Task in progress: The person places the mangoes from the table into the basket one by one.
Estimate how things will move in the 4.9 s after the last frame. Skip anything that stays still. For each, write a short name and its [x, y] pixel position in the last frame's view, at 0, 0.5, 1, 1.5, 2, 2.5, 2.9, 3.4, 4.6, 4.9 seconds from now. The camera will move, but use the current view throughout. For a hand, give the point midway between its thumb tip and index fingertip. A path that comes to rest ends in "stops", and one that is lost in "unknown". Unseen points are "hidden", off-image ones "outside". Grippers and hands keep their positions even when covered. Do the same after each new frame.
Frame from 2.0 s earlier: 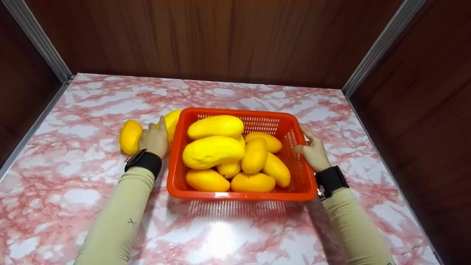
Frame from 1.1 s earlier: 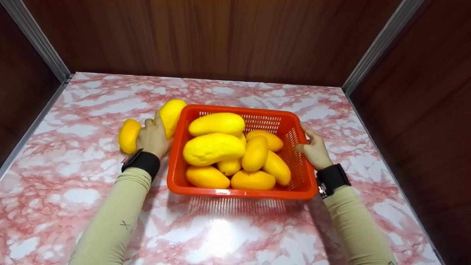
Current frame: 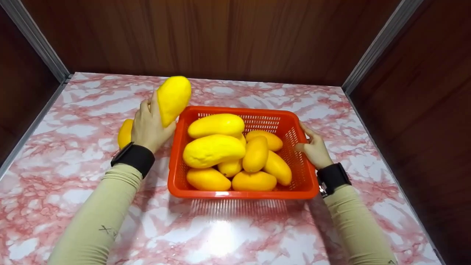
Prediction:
large yellow mango: [171, 101] [199, 106] [228, 121] [244, 135] [251, 150] [255, 165] [259, 172] [255, 174] stops
left hand: [169, 103] [194, 108] [219, 121] [235, 135] [243, 148] [246, 162] [251, 167] [253, 171] [215, 142] [203, 135]

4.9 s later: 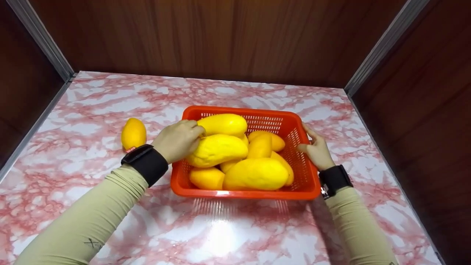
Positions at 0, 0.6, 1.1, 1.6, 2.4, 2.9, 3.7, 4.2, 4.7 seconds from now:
small orange-yellow mango: [134, 135] [134, 135] [134, 135] [137, 135] [143, 132] [142, 132] [159, 117] [178, 117] [200, 134]
left hand: [206, 134] [170, 118] [140, 115] [137, 124] [143, 129] [142, 130] [160, 120] [176, 119] [198, 131]

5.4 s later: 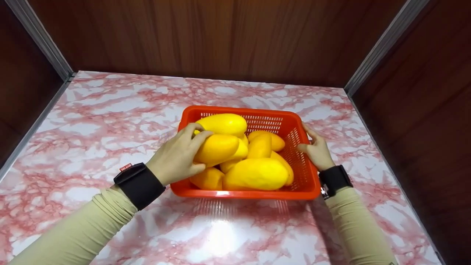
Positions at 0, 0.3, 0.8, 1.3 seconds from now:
small orange-yellow mango: [216, 149] [217, 155] [218, 163] [212, 173]
left hand: [213, 146] [215, 152] [214, 162] [209, 170]

